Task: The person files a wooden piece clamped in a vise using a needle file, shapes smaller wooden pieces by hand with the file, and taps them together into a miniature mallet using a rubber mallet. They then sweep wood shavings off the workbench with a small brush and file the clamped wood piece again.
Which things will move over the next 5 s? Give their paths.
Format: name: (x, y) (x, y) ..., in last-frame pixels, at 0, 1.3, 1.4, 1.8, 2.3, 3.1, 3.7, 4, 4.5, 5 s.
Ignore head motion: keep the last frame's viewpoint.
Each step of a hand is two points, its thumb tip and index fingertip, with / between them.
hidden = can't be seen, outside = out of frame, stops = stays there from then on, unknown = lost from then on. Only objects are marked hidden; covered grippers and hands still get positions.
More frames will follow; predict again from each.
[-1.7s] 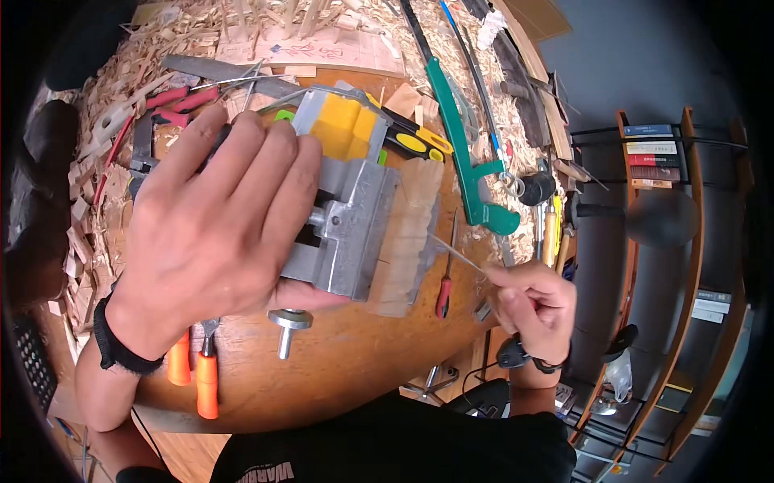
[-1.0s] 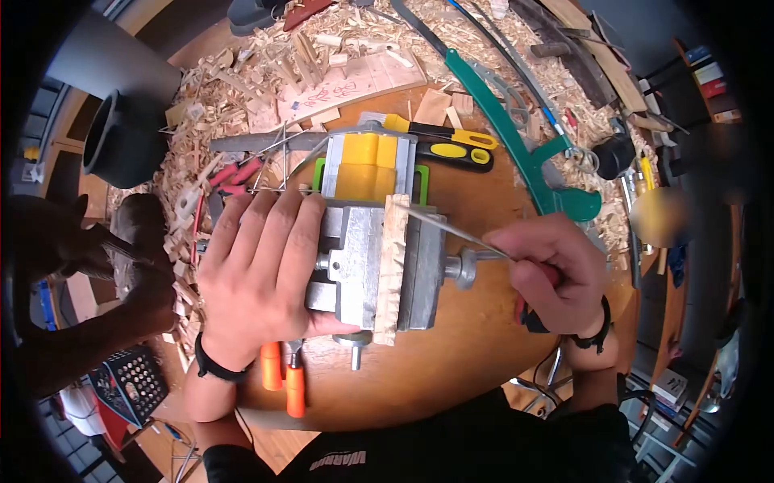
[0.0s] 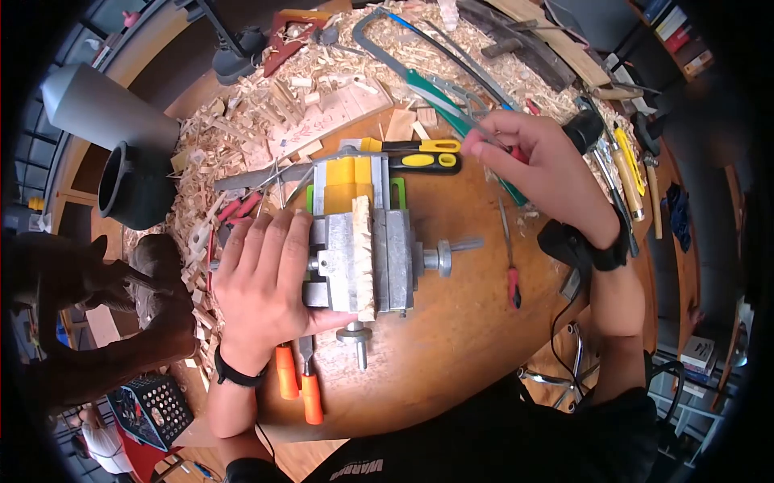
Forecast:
red-handled needle file: (481, 130) hidden hidden (544, 68) outside outside outside outside outside outside
yellow and black brush: (399, 145) (465, 85) (473, 108) (443, 125) (464, 79) (341, 67) (300, 97) (304, 105) (338, 82) (492, 91)
right hand: (475, 151)/(477, 152) (541, 20)/(519, 31) (554, 19)/(521, 25) (487, 36)/(461, 48) (532, 17)/(502, 16) outside (184, 33)/(210, 44) (200, 41)/(216, 45) (235, 18)/(249, 29) outside

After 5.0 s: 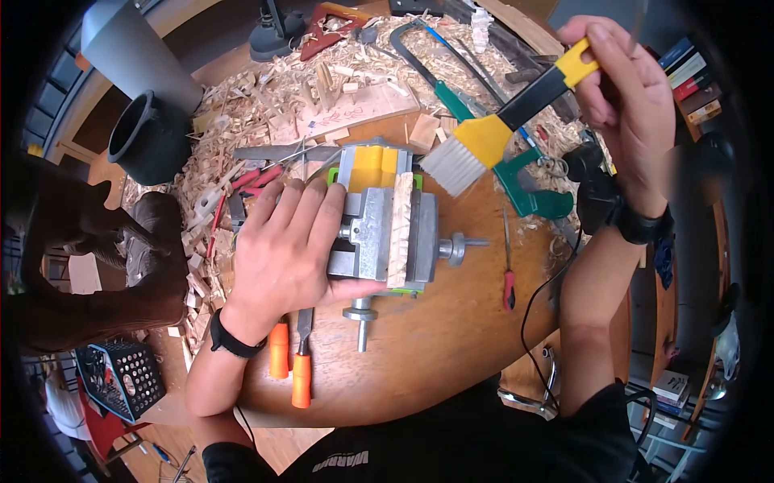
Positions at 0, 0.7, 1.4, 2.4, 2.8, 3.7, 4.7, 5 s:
red-handled needle file: (636, 31) (508, 73) (454, 221) (444, 231) (468, 231) (447, 235) (435, 224) (434, 223)
yellow and black brush: (522, 109) (451, 123) (459, 136) stops
right hand: (603, 34)/(560, 30) (497, 81)/(477, 78) (475, 233)/(465, 216) (485, 245)/(460, 220) (496, 242)/(476, 215) (471, 240)/(466, 219) (493, 225)/(478, 210) (488, 229)/(478, 211)

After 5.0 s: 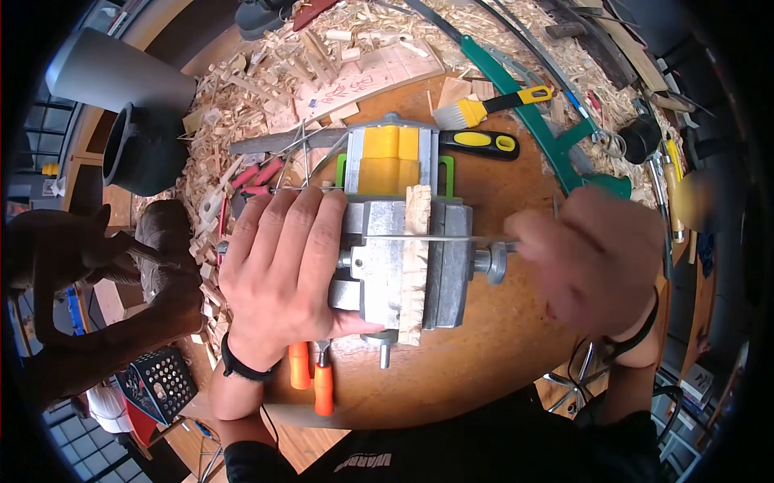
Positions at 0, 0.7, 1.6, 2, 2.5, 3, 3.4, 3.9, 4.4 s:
red-handled needle file: (466, 239) (486, 242) (483, 243) (464, 246) (486, 256) (462, 236) (472, 228) (507, 238) (494, 230)
right hand: (537, 246)/(525, 227) (550, 253)/(540, 230) (539, 252)/(526, 233) (520, 266)/(501, 237) (520, 283)/(503, 249) (512, 265)/(505, 242) (520, 265)/(502, 236) (536, 270)/(520, 240) (523, 260)/(508, 238)

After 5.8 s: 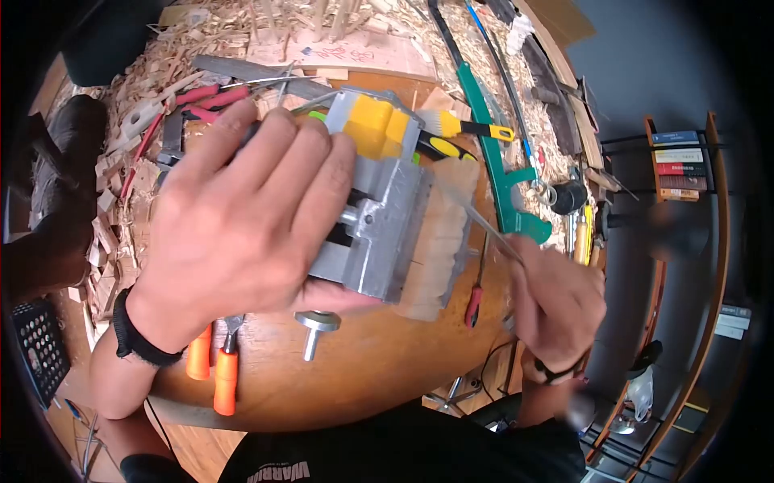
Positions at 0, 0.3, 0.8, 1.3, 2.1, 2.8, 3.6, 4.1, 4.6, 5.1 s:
red-handled needle file: (489, 228) (475, 215) (505, 240) (459, 209) (465, 211) (499, 214) (513, 220) (491, 213) (497, 218) (526, 219)
right hand: (500, 263)/(512, 238) (495, 255)/(503, 224) (511, 274)/(520, 254) (495, 250)/(500, 222) (511, 251)/(508, 228) (555, 250)/(555, 220) (557, 255)/(554, 218) (532, 240)/(530, 209) (531, 251)/(530, 223) (541, 246)/(545, 224)

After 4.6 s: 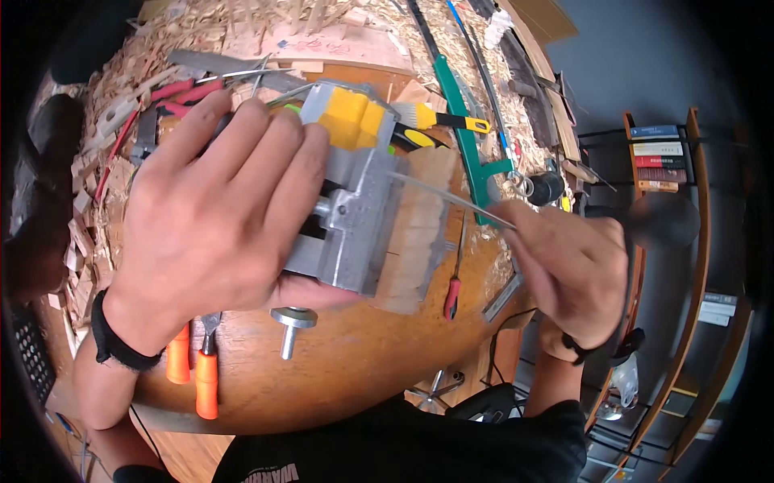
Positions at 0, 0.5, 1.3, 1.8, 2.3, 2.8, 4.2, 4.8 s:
red-handled needle file: (474, 208) (503, 209) (449, 242) (449, 235) (449, 241) (458, 232) (449, 245) (442, 237)
left hand: (341, 288)/(312, 128) (349, 282)/(313, 124) (369, 265)/(314, 124) (363, 248)/(316, 124) (364, 248)/(320, 124) (363, 247)/(320, 124) (359, 260)/(313, 126) (359, 266)/(311, 126)
right hand: (509, 240)/(508, 211) (520, 235)/(523, 213) (474, 251)/(480, 228) (474, 246)/(480, 223) (472, 247)/(480, 228) (480, 245)/(487, 215) (475, 259)/(488, 244) (469, 257)/(480, 239)

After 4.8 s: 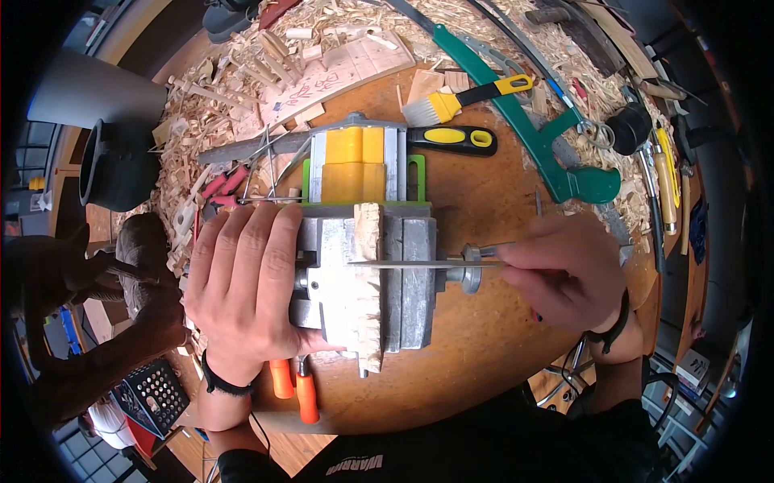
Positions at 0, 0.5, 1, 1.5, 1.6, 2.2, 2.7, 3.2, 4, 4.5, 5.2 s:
red-handled needle file: (457, 263) (493, 263) (489, 253) (474, 254) (516, 268) (491, 222) (465, 228) (520, 178) (507, 253) (509, 252) (643, 245)
right hand: (502, 276)/(503, 258) (522, 267)/(538, 249) (514, 262)/(525, 247) (505, 267)/(508, 250) (524, 271)/(535, 252) (520, 248)/(514, 212) (517, 251)/(498, 216) (561, 260)/(582, 206) (552, 317)/(568, 289) (581, 342)/(568, 298) (629, 265)/(603, 280)

